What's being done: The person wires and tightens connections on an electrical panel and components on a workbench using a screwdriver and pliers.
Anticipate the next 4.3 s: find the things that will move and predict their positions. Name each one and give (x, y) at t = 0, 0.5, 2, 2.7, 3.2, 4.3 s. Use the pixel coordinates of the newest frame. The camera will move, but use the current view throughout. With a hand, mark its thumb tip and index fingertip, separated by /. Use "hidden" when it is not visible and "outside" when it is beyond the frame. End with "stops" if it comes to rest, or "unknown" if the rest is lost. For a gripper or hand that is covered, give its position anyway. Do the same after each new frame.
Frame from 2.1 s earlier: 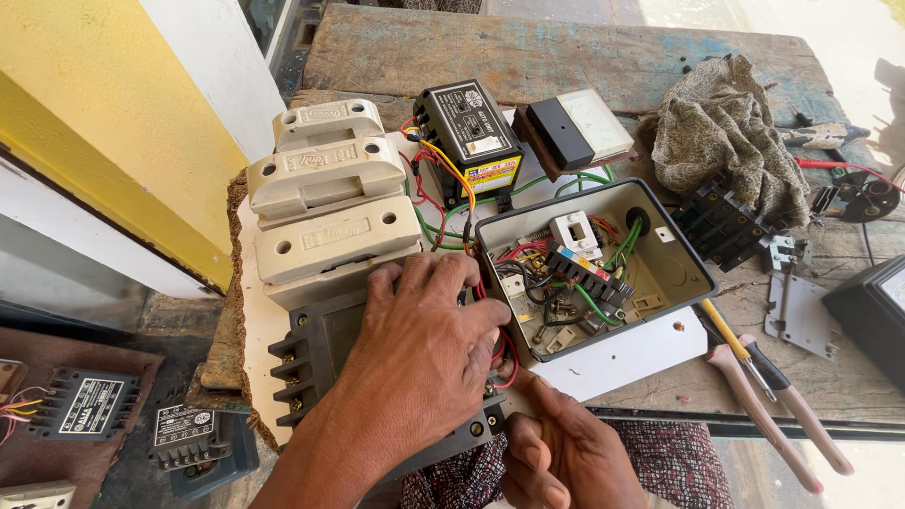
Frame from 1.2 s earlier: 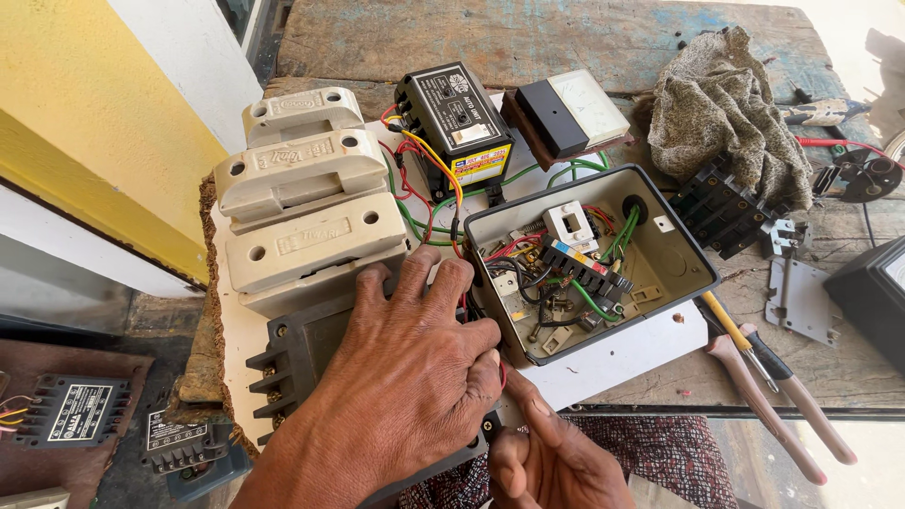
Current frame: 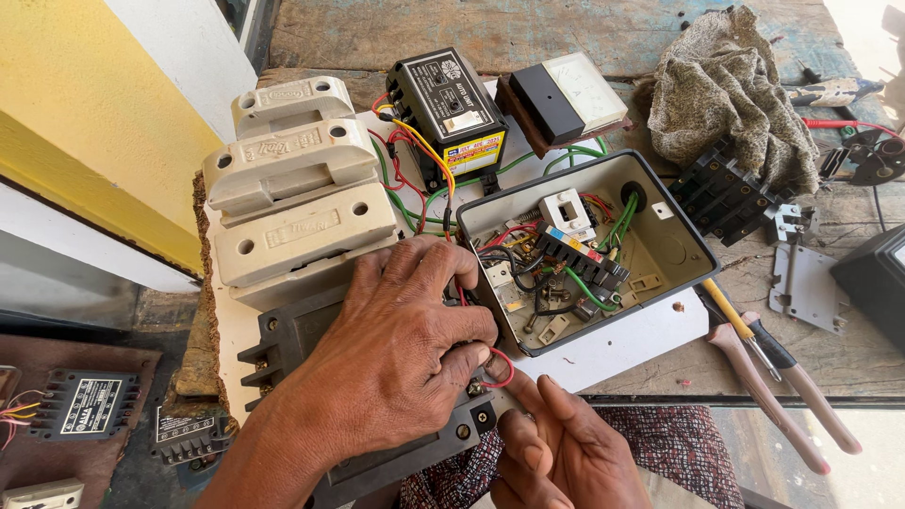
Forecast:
red wire loop: (506, 365) (504, 371) (502, 377) (477, 326) (465, 280) (465, 280)
black wires: (509, 263) (509, 263) (509, 263) (465, 252) stops
left hand: (476, 364)/(481, 355) (482, 380)/(478, 373) (494, 370)/(502, 335) (447, 252)/(434, 255) (451, 286)/(428, 232) (447, 292)/(442, 217)
right hand: (552, 389)/(488, 360) (557, 398)/(494, 364) (520, 409)/(507, 360) (506, 437)/(504, 372) (541, 403)/(543, 366) (491, 326)/(492, 300)

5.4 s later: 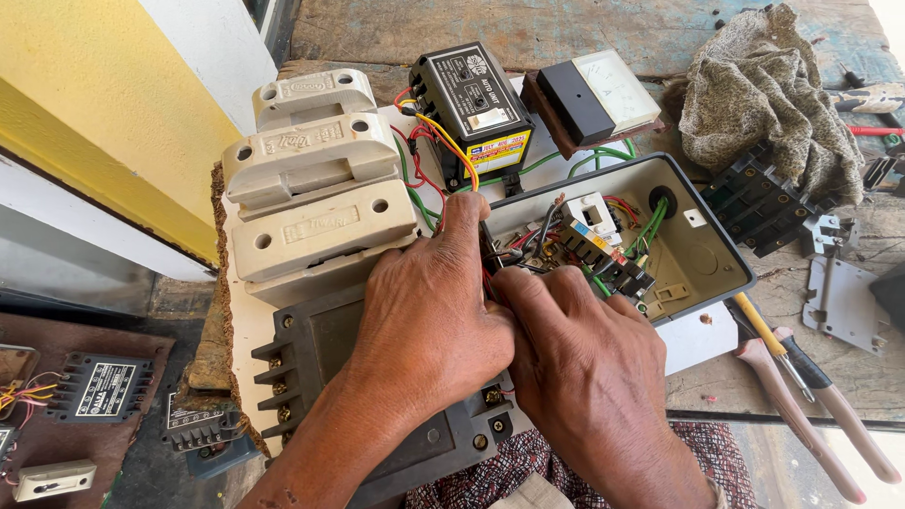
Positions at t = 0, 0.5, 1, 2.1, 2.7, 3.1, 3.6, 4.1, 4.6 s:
red wire loop: (488, 281) (488, 281) (488, 281) (488, 281) (488, 281) (488, 281) (508, 325) (511, 330) (501, 341)
black wires: (492, 252) (491, 245) (493, 229) stops
left hand: (489, 301)/(475, 208) (465, 264)/(474, 228) (478, 239)/(471, 242) (485, 279)/(481, 264) (469, 278)/(479, 269) (465, 273)/(469, 279) (469, 281)/(472, 283) (472, 292)/(471, 279) (460, 297)/(498, 256)
right hand: (512, 329)/(504, 284) (513, 352)/(494, 294) (512, 357)/(486, 286) (508, 351)/(496, 296) (510, 357)/(508, 325) (524, 429)/(525, 377) (553, 415)/(506, 354) (577, 430)/(507, 349) (517, 480)/(510, 358)

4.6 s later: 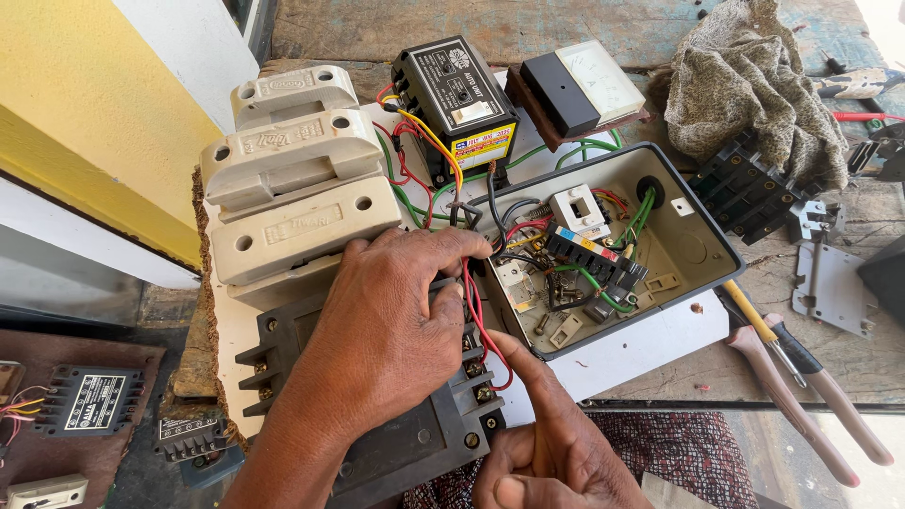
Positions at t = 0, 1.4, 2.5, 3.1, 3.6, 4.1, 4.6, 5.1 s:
open grey metal starter box: (607, 249) (607, 249) (607, 249) (607, 249) (607, 249) (600, 244) (612, 242) (631, 237)
red wire loop: (488, 336) (490, 336) (489, 344) (512, 344) stops
black wires: (471, 223) (472, 229) (473, 225) (467, 221) (462, 211) (458, 214) (465, 229) (449, 214)
left hand: (445, 293)/(482, 250) (455, 289)/(462, 289) (468, 283)/(460, 249) (470, 286)/(477, 260) (470, 291)/(469, 251) (452, 288)/(467, 248) (450, 299)/(468, 258) (473, 295)/(470, 280)
right hand: (507, 476)/(500, 354) (581, 463)/(484, 329) (513, 396)/(487, 334) (530, 337)/(515, 270) (510, 347)/(518, 279) (494, 323)/(483, 278) (490, 254)/(500, 237) (461, 200)/(492, 203)

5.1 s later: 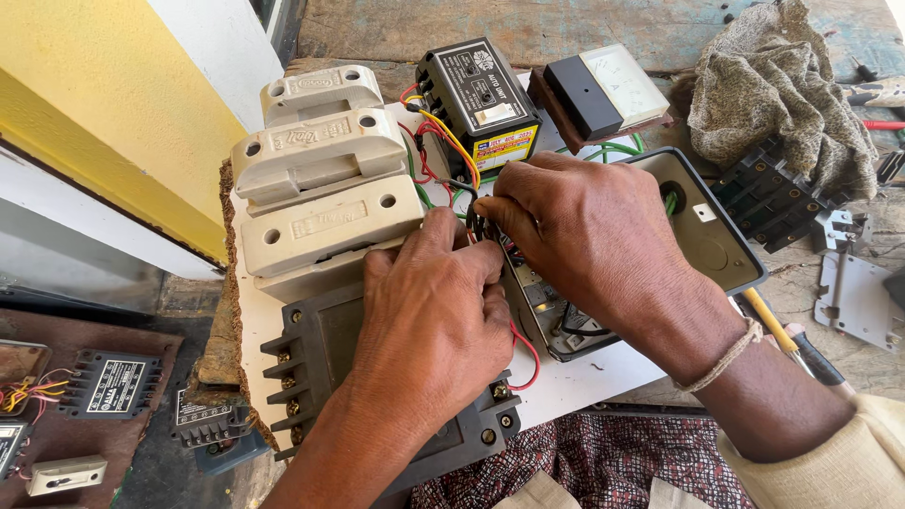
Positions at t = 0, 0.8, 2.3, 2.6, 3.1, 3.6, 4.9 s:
green-handled screwdriver with yellow shaft: (766, 315) (766, 315) (886, 298) (799, 349) (743, 472) (572, 439) (840, 293)
black wires: (474, 219) (496, 225) (509, 231) (509, 231) (509, 231) (509, 231) (503, 226)
left hand: (493, 299)/(491, 284) (509, 325)/(477, 285) (509, 323)/(495, 256) (509, 336)/(489, 285) (511, 337)/(475, 262) (504, 336)/(487, 273) (506, 275)/(490, 272)
right hand: (484, 205)/(515, 209) (533, 224)/(534, 221) (876, 311)/(854, 251) (784, 394)/(788, 338) (701, 425)/(791, 430) (543, 464)/(579, 440) (776, 303)/(815, 263)

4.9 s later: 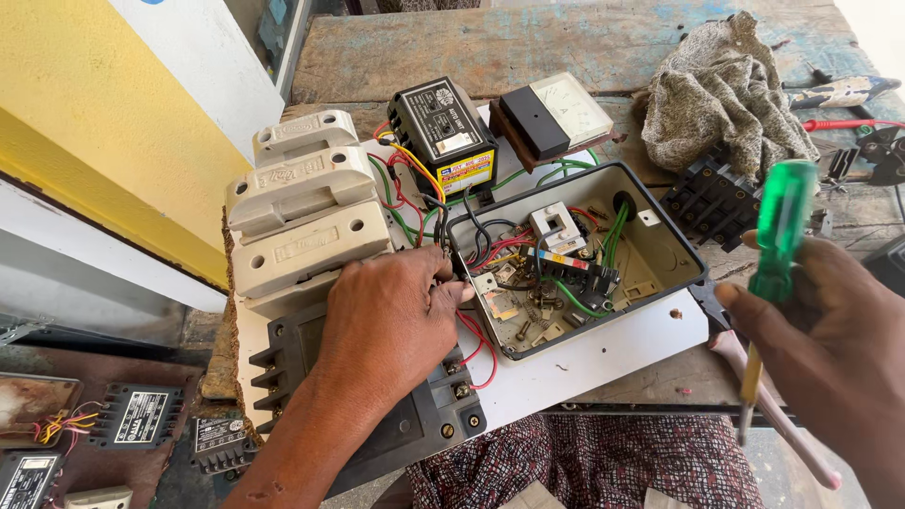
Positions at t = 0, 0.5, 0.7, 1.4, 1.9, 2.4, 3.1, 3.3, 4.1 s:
green-handled screwdriver with yellow shaft: (768, 290) (700, 303) stops
pink-handled pliers: (742, 356) (742, 356) (742, 356) (742, 356) (742, 356) (769, 346) (701, 334) (669, 345) (667, 348)
black wires: (448, 247) (443, 237) (447, 235) (455, 235) (465, 240) (452, 244) (456, 256) (469, 264) (481, 265)
left hand: (462, 291)/(449, 289) (446, 267)/(423, 223) (454, 251)/(436, 215) (462, 254)/(451, 230) (465, 268)/(452, 233) (449, 282)/(462, 266) (454, 275)/(468, 277) (462, 286)/(477, 278) (475, 295)/(483, 268)
right hand: (720, 303)/(756, 263) (715, 287)/(697, 243) (682, 294)/(703, 254) (693, 264)/(682, 238) (755, 262)/(729, 239) (771, 408)/(772, 373) (752, 348)/(722, 341) (743, 406)/(697, 301) (744, 423)/(726, 339)

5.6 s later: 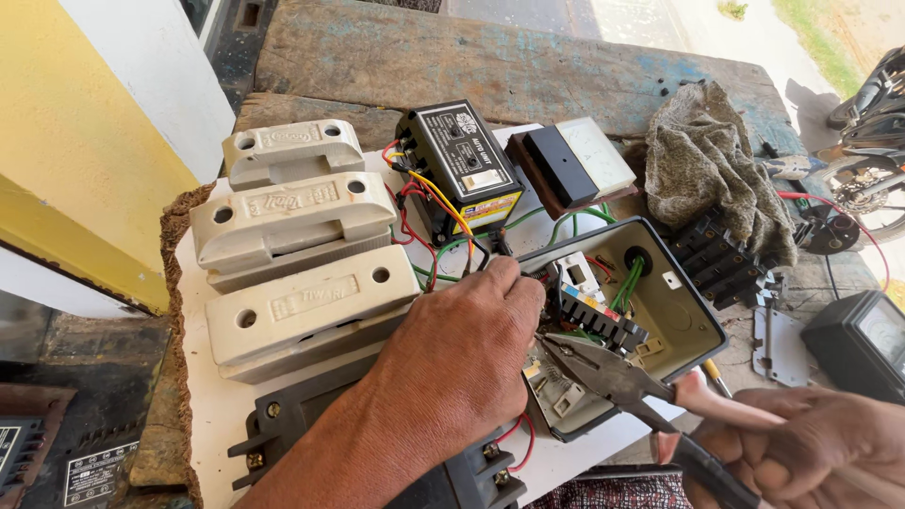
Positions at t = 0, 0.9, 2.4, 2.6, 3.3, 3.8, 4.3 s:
pink-handled pliers: (665, 403) (674, 410) (729, 388) (687, 380) (751, 397) (675, 395) (724, 377)
black wires: (539, 329) (549, 326) (554, 329) (550, 326) (557, 336) (548, 328) (537, 337)
left hand: (513, 343)/(520, 313) (514, 348)/(526, 314) (518, 347)/(532, 324) (513, 349)/(525, 320) (533, 344)/(534, 327) (520, 342)/(528, 322) (504, 334)/(529, 322)
right hand: (726, 464)/(696, 392) (723, 481)/(685, 397) (765, 478)/(706, 380) (729, 426)/(725, 331) (755, 482)/(710, 400) (716, 448)/(695, 365) (783, 475)/(714, 386)

